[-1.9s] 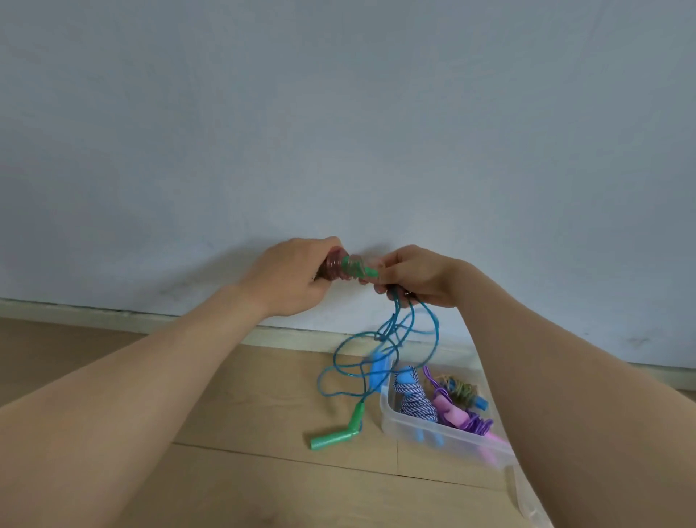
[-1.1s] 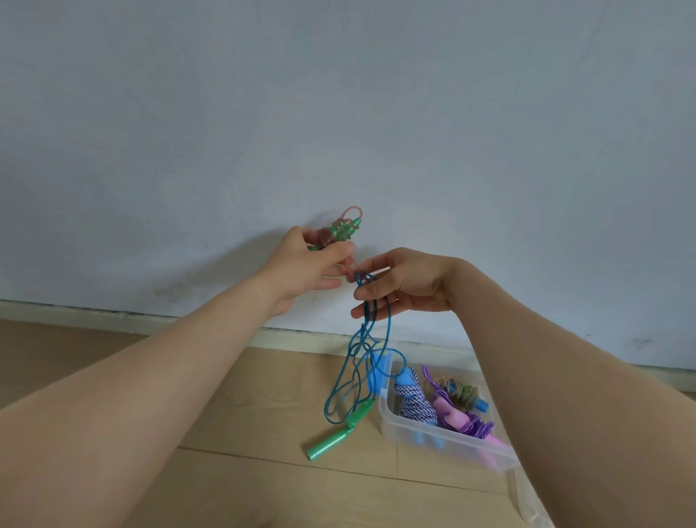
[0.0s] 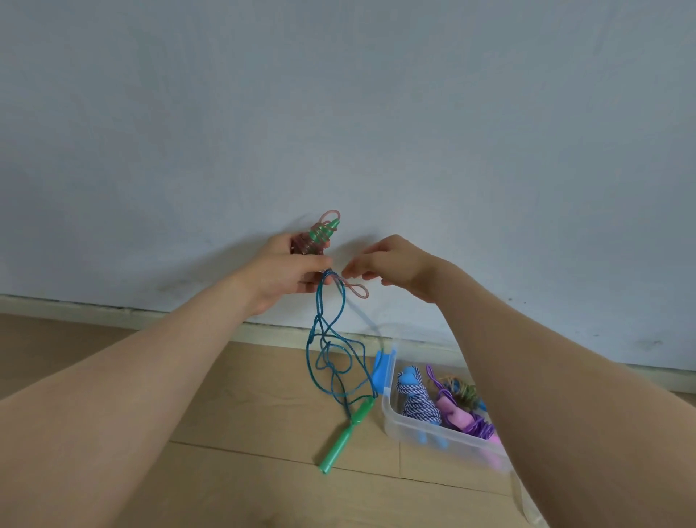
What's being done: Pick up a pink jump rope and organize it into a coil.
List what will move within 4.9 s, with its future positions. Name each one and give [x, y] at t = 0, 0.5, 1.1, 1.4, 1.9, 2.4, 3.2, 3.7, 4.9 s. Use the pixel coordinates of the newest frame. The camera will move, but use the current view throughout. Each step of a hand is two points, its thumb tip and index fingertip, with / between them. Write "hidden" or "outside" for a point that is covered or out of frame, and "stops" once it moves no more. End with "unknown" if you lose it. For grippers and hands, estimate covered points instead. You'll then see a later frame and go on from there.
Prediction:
pink jump rope with green handles: [313, 238] [313, 239] [268, 256] [234, 239] [243, 216] [298, 218] [259, 238] [298, 226] [291, 239]
blue jump rope with green handles: [334, 348] [347, 338] [335, 306] [338, 276] [364, 317] [305, 357] [305, 297] [324, 318] [313, 327]
left hand: [332, 264]/[330, 249] [332, 258]/[325, 250] [269, 281]/[268, 274] [255, 266]/[242, 256] [263, 243]/[256, 231] [322, 248]/[315, 232] [267, 280]/[261, 252] [308, 267]/[304, 235] [287, 280]/[291, 244]
right hand: [350, 272]/[350, 277] [338, 271]/[334, 279] [361, 225]/[353, 221] [363, 195]/[367, 202] [423, 310]/[426, 318] [350, 276]/[312, 259] [440, 186]/[418, 188] [326, 280]/[349, 294] [344, 288]/[342, 298]

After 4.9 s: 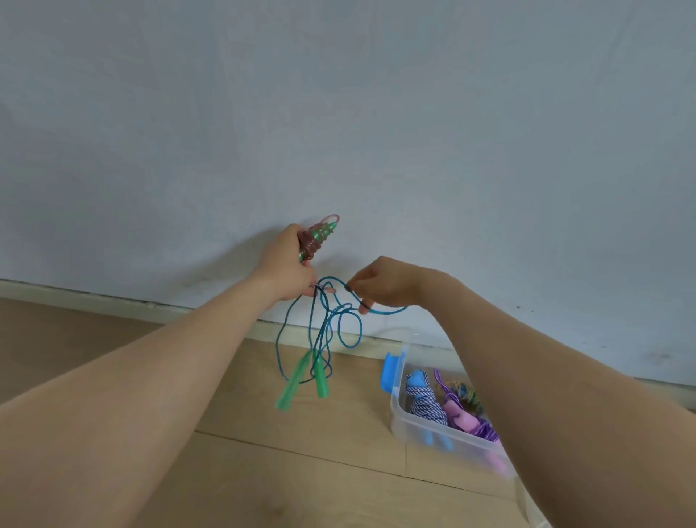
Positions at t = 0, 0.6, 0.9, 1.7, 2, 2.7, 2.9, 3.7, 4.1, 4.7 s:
pink jump rope with green handles: [311, 242] [311, 242] [310, 237] [332, 242] [316, 250] [322, 229] [321, 228] [294, 246] [310, 245] [317, 237]
blue jump rope with green handles: [328, 324] [328, 303] [329, 325] [353, 322] [356, 353] [344, 365] [345, 365] [341, 372] [349, 375] [350, 374]
left hand: [306, 279]/[311, 246] [315, 275]/[316, 250] [320, 269]/[313, 248] [335, 276]/[328, 246] [310, 277]/[310, 253] [332, 263]/[328, 239] [332, 263]/[329, 241] [306, 283]/[305, 257] [320, 287]/[317, 260] [326, 273]/[325, 253]
right hand: [359, 289]/[357, 298] [415, 201]/[392, 210] [364, 247]/[356, 244] [382, 251]/[378, 254] [417, 248]/[412, 252] [362, 290]/[363, 296] [340, 287]/[344, 291] [354, 222]/[340, 224] [349, 293]/[361, 291] [360, 281]/[362, 275]

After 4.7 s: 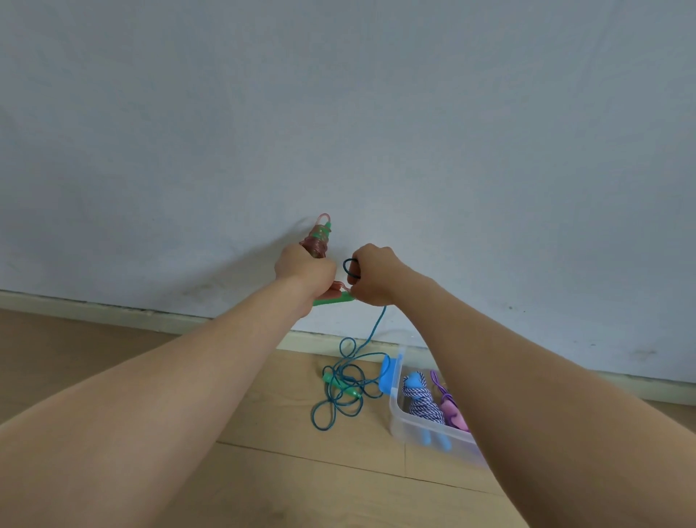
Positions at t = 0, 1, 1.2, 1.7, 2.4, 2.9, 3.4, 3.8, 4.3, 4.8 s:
pink jump rope with green handles: [315, 243] [342, 252] [342, 259] [323, 262] [318, 268] [317, 268] [316, 265] [316, 269] [310, 273] [321, 258]
left hand: [324, 278]/[323, 258] [380, 286]/[351, 264] [373, 300]/[352, 274] [350, 302]/[332, 281] [341, 303]/[327, 286] [346, 299]/[325, 287] [337, 313]/[324, 285] [337, 317]/[325, 288] [319, 320]/[306, 296] [336, 299]/[335, 276]
right hand: [358, 284]/[359, 279] [374, 292]/[375, 265] [371, 304]/[371, 277] [346, 300]/[347, 286] [339, 307]/[342, 294] [352, 297]/[355, 288] [328, 303]/[364, 313] [334, 312]/[347, 318] [346, 299]/[337, 295] [328, 307]/[336, 291]

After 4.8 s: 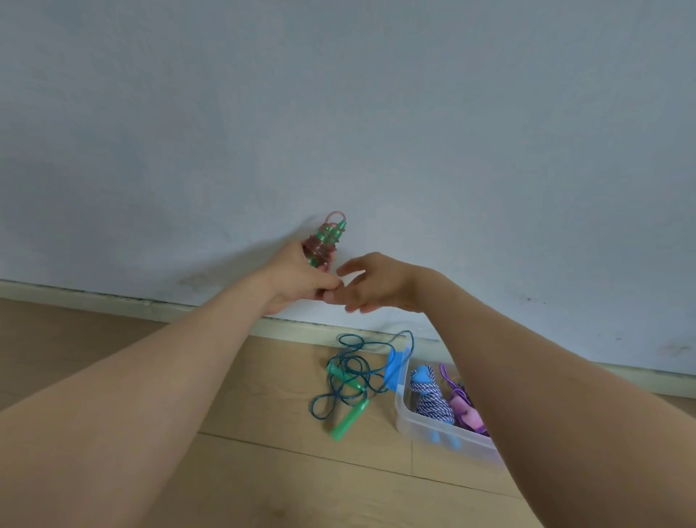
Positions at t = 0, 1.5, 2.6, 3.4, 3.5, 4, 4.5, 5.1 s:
pink jump rope with green handles: [320, 246] [347, 274] [359, 277] [359, 270] [357, 270] [352, 268] [347, 275] [347, 267]
left hand: [337, 292]/[336, 267] [355, 254]/[370, 279] [361, 262]/[367, 266] [356, 255]/[364, 260] [355, 255]/[364, 263] [346, 251]/[352, 269] [349, 257]/[355, 276] [346, 241]/[355, 251]
right hand: [328, 300]/[338, 282] [366, 244]/[367, 262] [383, 268]/[378, 265] [376, 261]/[375, 256] [375, 269]/[376, 254] [364, 261]/[368, 250] [362, 267]/[366, 254] [356, 246]/[366, 238]

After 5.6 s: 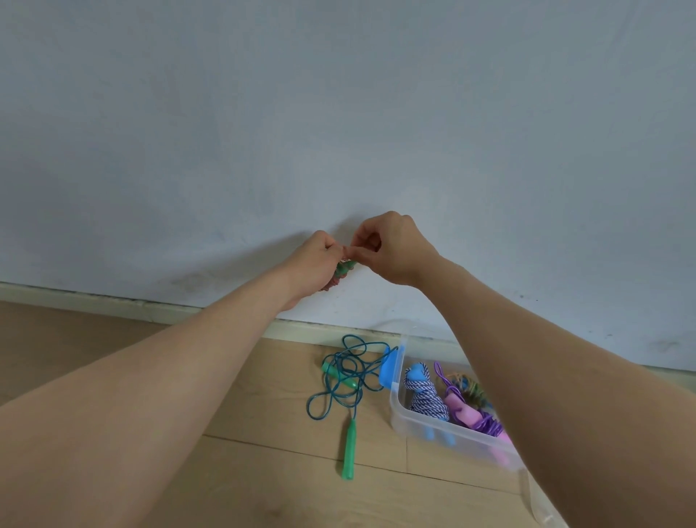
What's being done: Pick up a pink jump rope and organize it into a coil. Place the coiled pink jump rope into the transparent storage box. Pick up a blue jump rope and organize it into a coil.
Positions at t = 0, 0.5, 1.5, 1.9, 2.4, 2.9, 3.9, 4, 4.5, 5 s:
pink jump rope with green handles: [340, 269] [345, 271] [390, 290] [449, 350] [451, 418] stops
blue jump rope with green handles: [348, 377] [348, 377] [348, 377] [348, 377] [350, 392] [359, 353] [413, 317] [393, 317] [371, 324] [349, 304]
left hand: [337, 248]/[341, 256] [343, 247]/[356, 261] [397, 283]/[397, 295] [436, 345]/[419, 325] [361, 373]/[364, 374] [372, 281]/[373, 296] [311, 231]/[301, 254] [335, 274]/[325, 271] [368, 340]/[386, 332] [343, 308]/[348, 317]
right hand: [349, 250]/[358, 254] [359, 246]/[361, 251] [422, 263]/[417, 270] [438, 322]/[443, 326] [404, 315]/[415, 327] [389, 342]/[399, 320] [398, 243]/[403, 269] [385, 217]/[382, 248] [368, 180]/[367, 199] [398, 183]/[386, 206]

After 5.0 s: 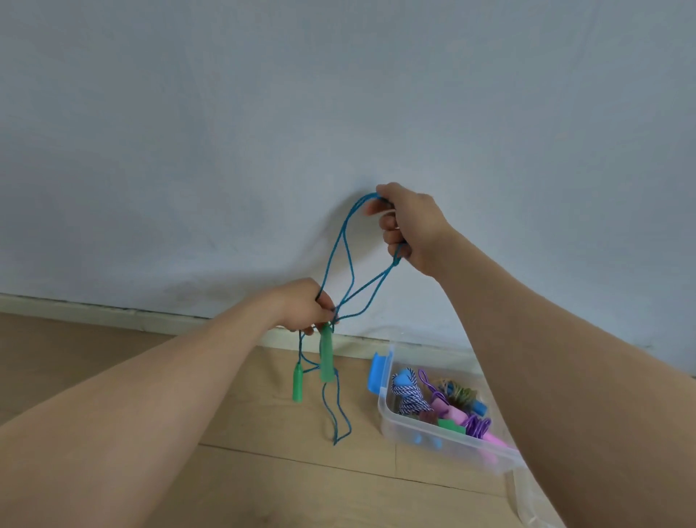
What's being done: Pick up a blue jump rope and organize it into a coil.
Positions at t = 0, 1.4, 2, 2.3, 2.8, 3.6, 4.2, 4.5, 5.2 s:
blue jump rope with green handles: [337, 310] [335, 343] [346, 353] [346, 345] [359, 349] [360, 355] [358, 346] [361, 337] [366, 323]
left hand: [332, 314]/[337, 323] [305, 318]/[314, 332] [322, 296]/[331, 309] [317, 312]/[334, 327] [337, 300]/[332, 301] [349, 281]/[349, 291] [349, 335]/[352, 319] [342, 284]/[343, 276] [328, 279]/[333, 274]
right hand: [383, 194]/[371, 216] [378, 230]/[379, 251] [343, 305]/[346, 314] [353, 269]/[355, 280] [381, 271]/[382, 282] [355, 301]/[354, 306] [365, 278]/[360, 279] [368, 263]/[369, 276] [373, 270]/[375, 279]

